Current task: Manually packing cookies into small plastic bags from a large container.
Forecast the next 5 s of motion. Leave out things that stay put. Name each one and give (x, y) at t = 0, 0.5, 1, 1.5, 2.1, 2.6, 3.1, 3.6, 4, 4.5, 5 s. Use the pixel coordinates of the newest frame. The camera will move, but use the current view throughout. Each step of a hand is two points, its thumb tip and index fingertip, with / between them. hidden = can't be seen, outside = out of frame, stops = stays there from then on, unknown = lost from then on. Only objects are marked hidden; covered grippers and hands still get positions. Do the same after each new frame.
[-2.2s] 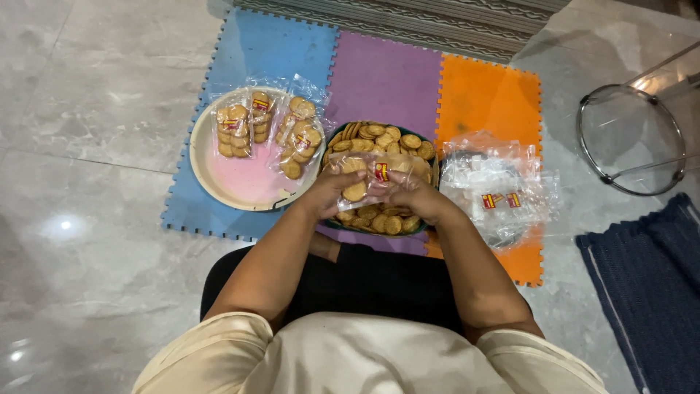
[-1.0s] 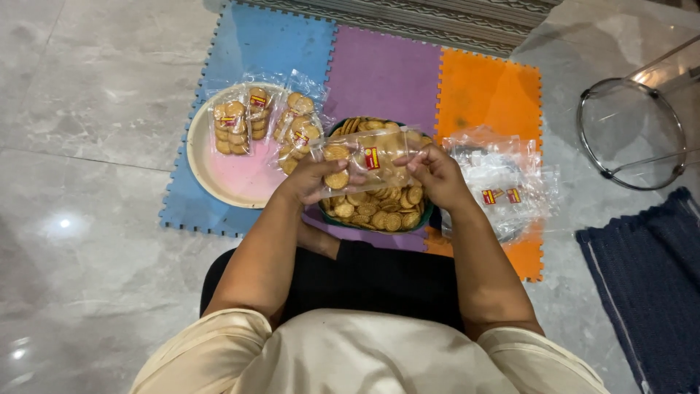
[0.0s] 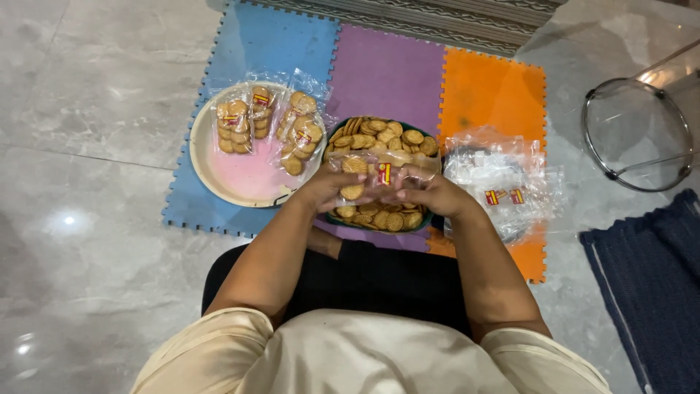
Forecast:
clear plastic cookie bag with red and yellow label: (382, 177) (376, 178) (371, 162) (352, 140) (359, 150) (363, 152) (369, 158) (379, 161) stops
round golden cookie: hidden hidden hidden hidden hidden (419, 139) (360, 166) (371, 166) (371, 165) (369, 162) (366, 159)
left hand: (360, 179)/(362, 165) (360, 179)/(360, 167) (342, 171)/(343, 158) (327, 156)/(323, 146) (329, 161)/(330, 149) (327, 165)/(327, 154) (341, 169)/(338, 157) (364, 172)/(358, 156) (363, 179)/(357, 160) (369, 180)/(364, 159) (368, 175)/(365, 163)
right hand: (395, 195)/(394, 186) (387, 199)/(388, 197) (403, 177)/(407, 175) (408, 154)/(408, 159) (389, 192)/(380, 186) (424, 144)/(438, 137) (393, 171)/(396, 148) (388, 176)/(389, 155) (386, 172)/(389, 162) (381, 170)/(389, 159) (387, 171)/(387, 151)

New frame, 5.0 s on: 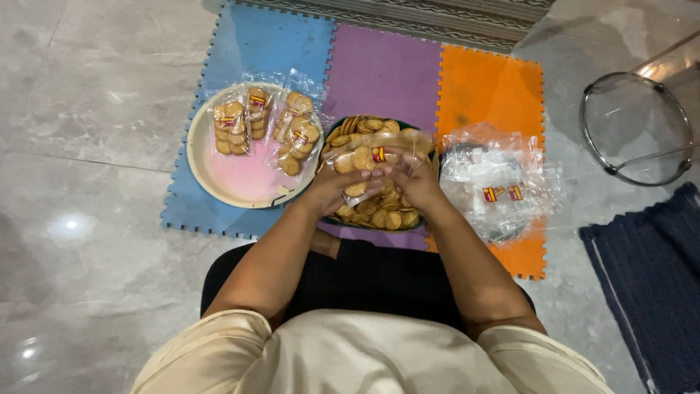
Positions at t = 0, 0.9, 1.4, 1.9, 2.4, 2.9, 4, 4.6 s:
clear plastic cookie bag with red and yellow label: (377, 161) (363, 155) (341, 132) (350, 139) (356, 148) (365, 157) (372, 166) (373, 168)
round golden cookie: (363, 159) (345, 154) (322, 137) (330, 140) (336, 146) (344, 153) (354, 157) (353, 159)
round golden cookie: hidden hidden hidden hidden (422, 135) (375, 156) (361, 176) (356, 178)
left hand: (366, 175)/(362, 163) (335, 157)/(345, 156) (314, 143)/(324, 141) (323, 146)/(336, 144) (328, 155)/(336, 147) (335, 161)/(340, 151) (346, 169)/(346, 157) (338, 175)/(336, 160)
right hand: (385, 171)/(384, 151) (402, 183)/(401, 174) (395, 159)/(394, 150) (359, 197)/(353, 186) (426, 138)/(441, 132) (396, 157)/(390, 148) (386, 183)/(382, 172) (390, 188)/(377, 170)

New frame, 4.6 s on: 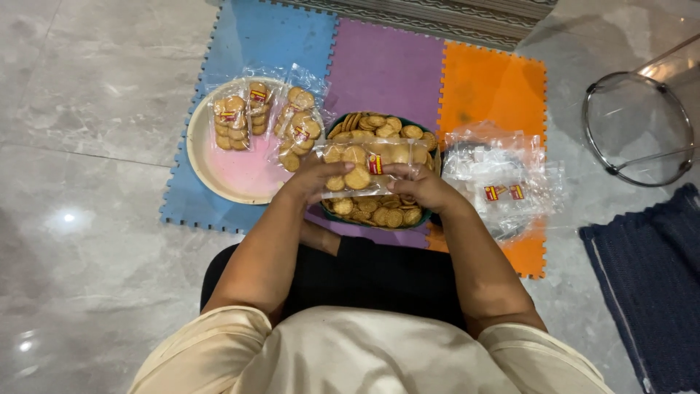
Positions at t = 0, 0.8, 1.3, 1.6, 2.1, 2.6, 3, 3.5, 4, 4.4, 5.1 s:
clear plastic cookie bag with red and yellow label: (374, 166) (358, 146) (367, 159) (372, 162) (378, 176) (379, 177) (366, 158) (355, 149) (349, 145) (353, 150) (368, 164)
round golden cookie: (354, 156) (334, 142) (346, 154) (352, 156) (359, 164) (359, 164) (343, 149) (333, 143) (327, 141) (330, 145) (346, 155)
round golden cookie: (357, 176) (343, 162) (352, 174) (359, 176) (363, 187) (363, 186) (349, 171) (342, 163) (337, 160) (339, 164) (351, 176)
round golden cookie: hidden hidden hidden hidden hidden hidden hidden hidden hidden (413, 150) (379, 167)
left hand: (339, 172)/(337, 157) (326, 162)/(330, 150) (341, 171)/(342, 153) (346, 173)/(348, 152) (354, 180)/(353, 163) (356, 181)/(355, 166) (337, 165)/(337, 150) (329, 158)/(329, 146) (326, 156)/(323, 144) (326, 163)/(323, 149) (341, 172)/(337, 155)
right hand: (391, 187)/(378, 168) (528, 347)/(536, 309) (415, 179)/(423, 150) (406, 179)/(431, 152) (396, 197)/(387, 180) (397, 198)/(389, 184) (404, 187)/(402, 157) (419, 151)/(422, 132) (378, 200)/(372, 186) (422, 155)/(431, 138) (438, 149)/(402, 151)

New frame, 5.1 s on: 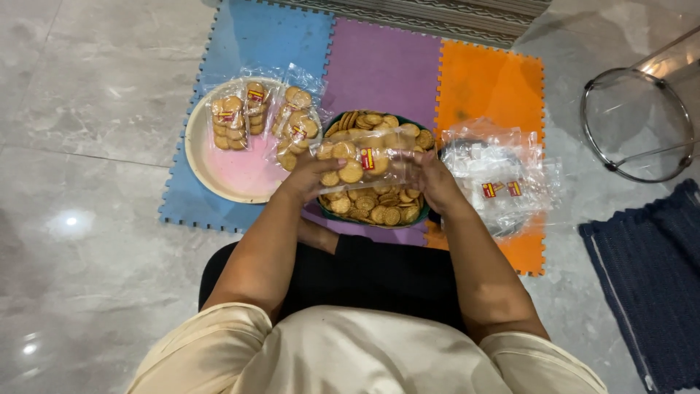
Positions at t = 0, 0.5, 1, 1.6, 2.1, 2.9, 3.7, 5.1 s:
clear plastic cookie bag with red and yellow label: (366, 160) (376, 167) (378, 164) (376, 164) (376, 165) (375, 166) (377, 190) (347, 154)
round golden cookie: (345, 151) (355, 159) (358, 157) (356, 157) (358, 159) (355, 159) hidden hidden
round golden cookie: (350, 172) (359, 178) (367, 177) (365, 177) (368, 178) (366, 179) (376, 207) (345, 190)
round golden cookie: (377, 163) (383, 175) (382, 156) (378, 154) (379, 156) (373, 160) (374, 188) (338, 154)
left hand: (339, 168)/(336, 151) (355, 175)/(352, 156) (361, 172)/(357, 156) (361, 171)/(356, 155) (361, 177)/(357, 159) (361, 174)/(356, 156) (376, 209)/(379, 191) (346, 173)/(343, 158)
right hand: (435, 144)/(400, 147) (390, 186)/(394, 175) (391, 168)/(400, 158) (392, 165)/(394, 151) (393, 164)/(398, 147) (391, 168)/(389, 159) (391, 190)/(398, 175) (377, 193)/(375, 181)

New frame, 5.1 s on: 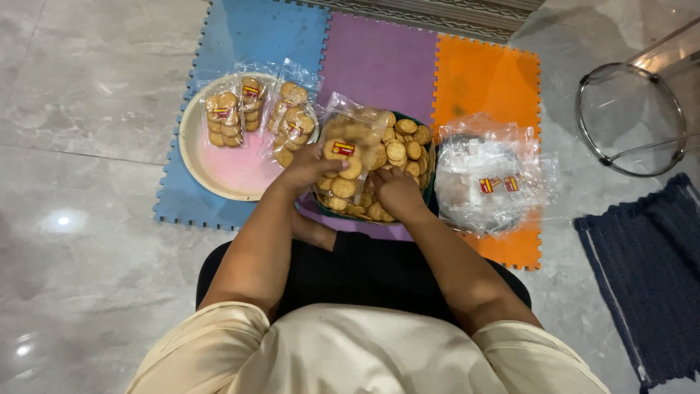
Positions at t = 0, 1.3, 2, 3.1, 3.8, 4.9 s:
clear plastic cookie bag with red and yellow label: (346, 151) (367, 178) (366, 181) (368, 184) (370, 185) (374, 189)
round golden cookie: (336, 151) (355, 180) (355, 181) (359, 185) (361, 186) hidden
round golden cookie: hidden (400, 152) (394, 168) (383, 191) (381, 186) hidden
left hand: (344, 170)/(342, 155) (356, 205)/(356, 188) (356, 203)/(359, 179) (359, 208)/(359, 193) (361, 204)/(358, 189) (368, 206)/(373, 185)
right hand: (376, 190)/(373, 178) (401, 155)/(410, 143) (399, 162)/(397, 156) (388, 199)/(384, 182) (384, 201)/(386, 188) (406, 192)/(403, 184)

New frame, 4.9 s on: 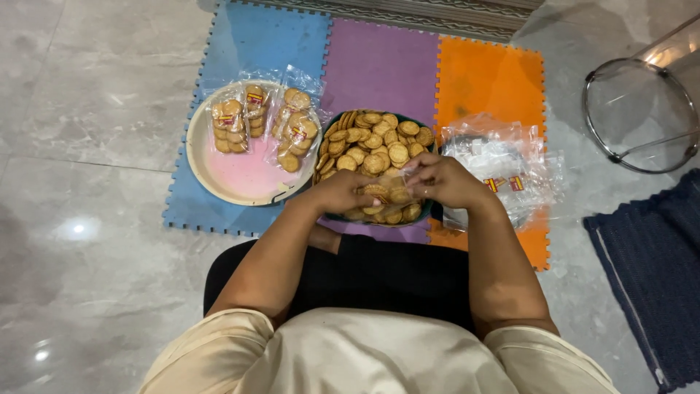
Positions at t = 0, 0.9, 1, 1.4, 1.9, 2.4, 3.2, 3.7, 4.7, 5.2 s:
clear plastic cookie bag with red and yellow label: (378, 193) (376, 190) (375, 189) (375, 188) (359, 170) (359, 170) (371, 184) (371, 185) (376, 186) (376, 187)
round golden cookie: hidden (373, 210) (372, 209) (373, 208) (359, 188) (361, 190) (360, 207) stops
round golden cookie: hidden (371, 185) (371, 185) (370, 183) (348, 165) (348, 168) (358, 183) stops
round golden cookie: hidden (387, 199) (386, 197) (385, 196) (366, 174) (367, 174) (372, 195) stops
round golden cookie: hidden hidden hidden hidden hidden hidden (426, 148) (431, 138) (415, 155) (403, 167)
left hand: (373, 209)/(377, 189) (372, 206)/(372, 195) (370, 208)/(372, 194) (376, 199)/(379, 186) (358, 178)/(359, 160) (361, 175)/(364, 154) (368, 203)/(374, 180) stops
right hand: (411, 195)/(408, 187) (395, 198)/(391, 187) (401, 196)/(394, 185) (397, 194)/(391, 181) (418, 147)/(421, 140) (416, 188)/(420, 187) (438, 142)/(438, 130) (437, 146)/(434, 136) (421, 154)/(431, 149) (409, 168)/(417, 159)

